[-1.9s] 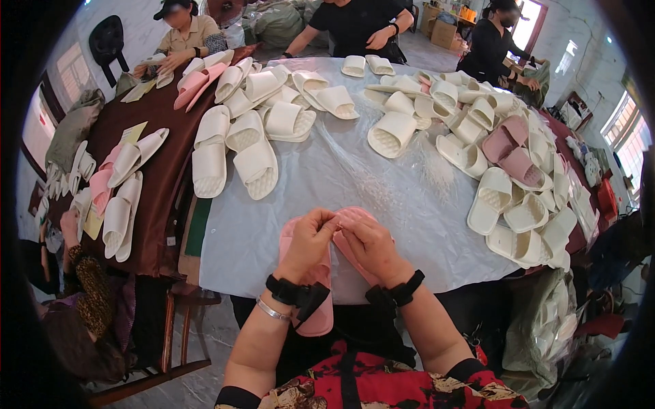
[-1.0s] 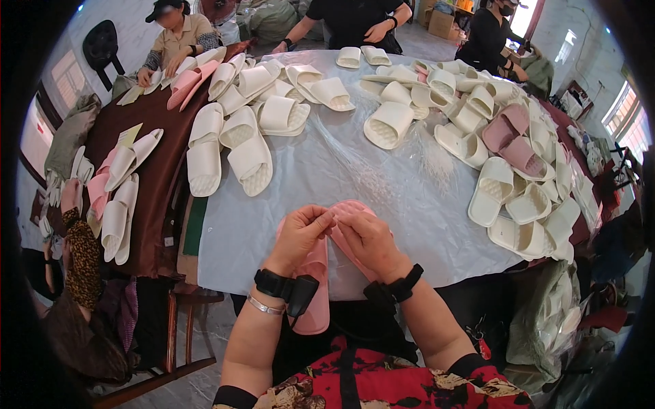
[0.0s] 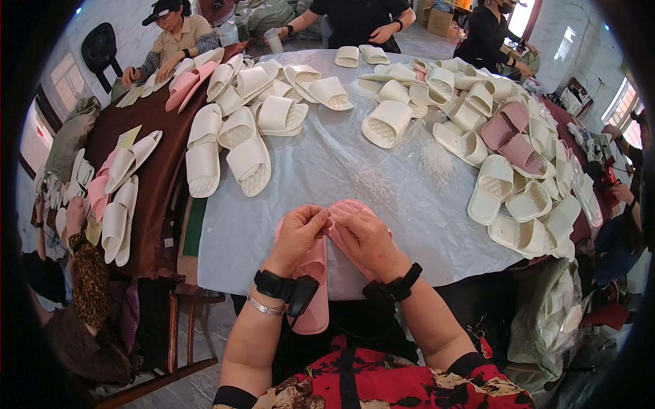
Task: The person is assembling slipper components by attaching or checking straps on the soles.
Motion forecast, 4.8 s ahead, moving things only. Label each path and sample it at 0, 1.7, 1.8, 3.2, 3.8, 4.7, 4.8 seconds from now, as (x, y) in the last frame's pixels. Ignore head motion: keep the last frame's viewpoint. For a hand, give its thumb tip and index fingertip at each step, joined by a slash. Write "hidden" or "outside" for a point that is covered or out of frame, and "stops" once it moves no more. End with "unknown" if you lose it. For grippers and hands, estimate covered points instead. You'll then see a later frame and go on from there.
pink slipper: (310, 284) (310, 284) (310, 284) (310, 284) (310, 284) (563, 72) (580, 88)
pink slipper: (351, 239) (351, 239) (351, 239) (351, 239) (358, 248) (578, 128) (562, 135)
left hand: (325, 211)/(330, 215) (334, 219)/(335, 221) (334, 220)/(335, 221) (333, 219)/(331, 213) (251, 209)/(248, 204) (246, 224)/(246, 225) (243, 226)/(241, 224)

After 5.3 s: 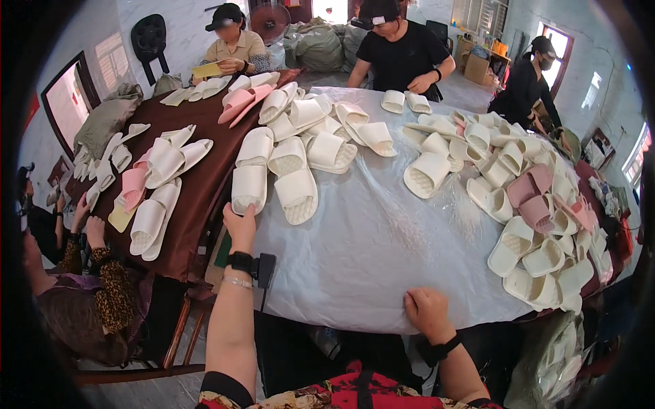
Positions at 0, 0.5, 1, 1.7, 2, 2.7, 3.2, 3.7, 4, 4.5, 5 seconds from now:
white slipper: (249, 187) (245, 207) (336, 291) (349, 292) (358, 290) (371, 286) stops
white slipper: (256, 149) (256, 149) (256, 149) (252, 164) (251, 195) (309, 277) (318, 276) stops
left hand: (250, 206)/(225, 202) (244, 228)/(245, 222) (298, 251)/(302, 245) (259, 199)/(237, 182) (250, 252)/(232, 225) (310, 277)/(289, 250) (356, 281)/(355, 254) (378, 271)/(383, 259) (337, 266)/(340, 254) (353, 250)/(350, 237) (348, 249)/(347, 226)
right hand: (407, 296)/(410, 295) (408, 296)/(411, 296) (392, 298)/(405, 272) (367, 315)/(374, 286) (367, 323)/(372, 301) (405, 253)/(412, 252) (407, 254)/(412, 254) (387, 370)/(399, 371) (423, 291)/(431, 286) (351, 251)/(355, 245) (350, 238)/(352, 237)

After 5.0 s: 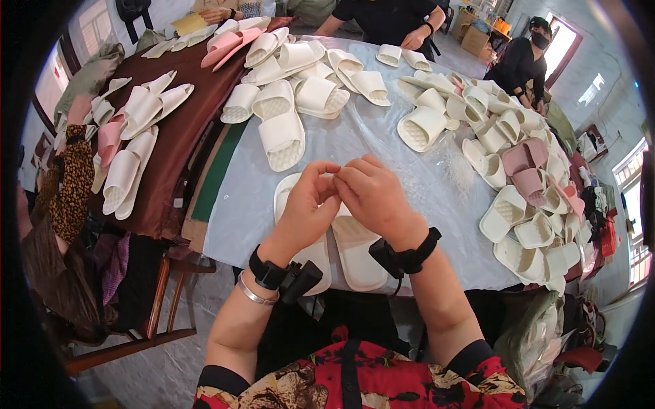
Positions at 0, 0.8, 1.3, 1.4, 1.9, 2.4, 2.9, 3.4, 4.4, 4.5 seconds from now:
white slipper: (357, 243) (357, 243) (357, 243) (357, 243) (357, 243) (357, 243) (357, 243) (389, 221) (415, 217) (417, 217)
white slipper: (301, 231) (318, 243) (320, 245) (321, 245) (328, 247) (329, 243) (332, 257) stops
left hand: (337, 198)/(338, 172) (306, 210)/(299, 209) (304, 204)/(302, 208) (304, 204)/(303, 207) (314, 209)/(314, 214) (314, 211)/(315, 211) (312, 150)/(310, 146) (349, 181)/(342, 184) (354, 177)/(361, 184) (351, 175)/(359, 182)
right hand: (341, 185)/(344, 184) (348, 243)/(351, 241) (374, 246)/(375, 247) (371, 249)/(374, 250) (346, 236)/(347, 234) (349, 233)/(349, 230) (392, 226)/(390, 223) (373, 229)/(371, 223) (354, 234)/(354, 208) (355, 233)/(355, 207)

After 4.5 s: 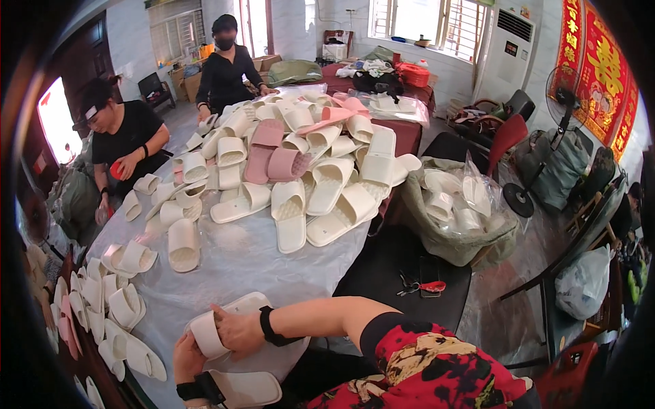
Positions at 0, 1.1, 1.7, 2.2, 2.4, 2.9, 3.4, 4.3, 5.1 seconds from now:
white slipper: (225, 325) (223, 325) (207, 339) (204, 349) (199, 354) (197, 376) (198, 367) (221, 339) (232, 335)
left hand: (190, 332)/(200, 326) (199, 330)/(209, 325) (198, 327)/(208, 325) (204, 325)/(216, 322) (205, 326)/(217, 322) (208, 322)/(218, 319) (209, 324)/(218, 319) (197, 333)/(207, 330) (195, 330)/(205, 327)
right hand: (235, 358)/(215, 346) (238, 346)/(224, 338) (240, 340)/(229, 335) (250, 350)/(220, 340) (248, 356)/(218, 347) (246, 355)/(217, 347) (251, 344)/(232, 336) (230, 361)/(212, 353) (237, 329)/(232, 326)

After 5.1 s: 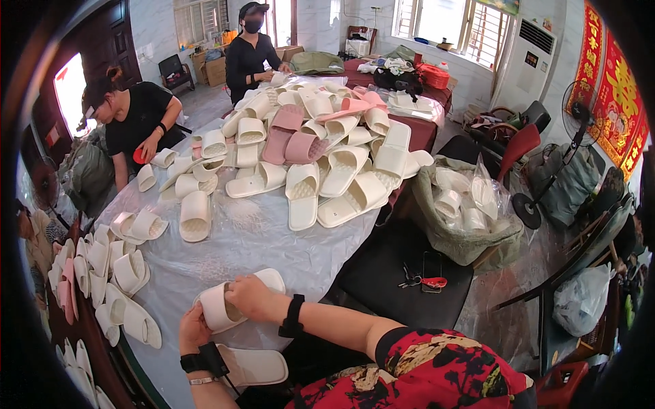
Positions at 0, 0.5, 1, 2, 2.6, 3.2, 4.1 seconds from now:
left hand: (198, 301)/(208, 299) (197, 302)/(207, 298) (197, 301)/(208, 299) (198, 302)/(206, 299) (199, 301)/(209, 297) (170, 313)/(177, 310) (185, 318)/(188, 313)
right hand: (241, 302)/(236, 299) (231, 305)/(228, 303) (230, 303)/(229, 303) (230, 306)/(224, 305) (229, 307)/(223, 306) (230, 307)/(228, 303) (199, 317)/(192, 312)

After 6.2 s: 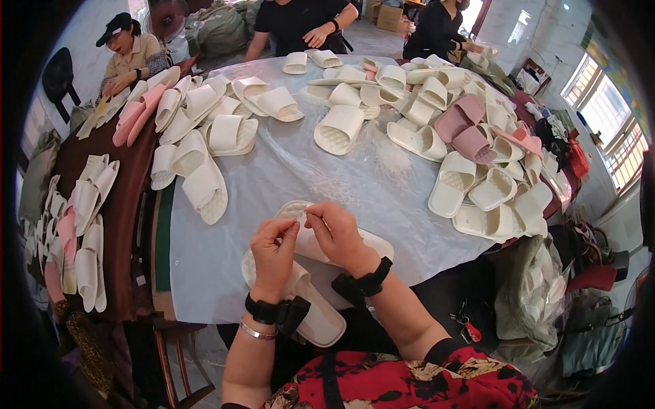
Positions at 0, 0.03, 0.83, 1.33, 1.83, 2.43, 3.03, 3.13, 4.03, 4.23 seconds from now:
white slipper: (333, 237) (333, 237) (333, 237) (333, 237) (333, 237) (333, 237) (400, 165) (439, 98) hidden hidden
white slipper: (300, 302) (300, 302) (300, 302) (300, 302) (300, 302) (300, 302) (334, 154) (397, 75) hidden hidden
nested pair of white slippers: (201, 178) (201, 178) (201, 178) (201, 178) (201, 178) (201, 178) (201, 178) (201, 178) (215, 170) (219, 166)
thin clear plastic tie: (302, 219) (302, 219) (302, 220) (300, 221) (300, 221) (294, 224) (457, 57) (475, 39) hidden hidden
left hand: (296, 226)/(295, 222) (296, 225)/(295, 221) (299, 226)/(298, 222) (298, 226)/(297, 222) (296, 227)/(297, 224) (290, 230)/(289, 222) (243, 247)/(245, 245) (242, 250)/(244, 248) (214, 175)/(215, 190) (216, 161)/(218, 177)
right hand: (310, 217)/(309, 212) (310, 217)/(309, 212) (308, 223)/(306, 217) (307, 223)/(306, 217) (309, 227)/(304, 220) (306, 229)/(307, 228) (435, 63)/(433, 58) (499, 43)/(498, 45) (366, 241)/(367, 238) (363, 246)/(365, 241)

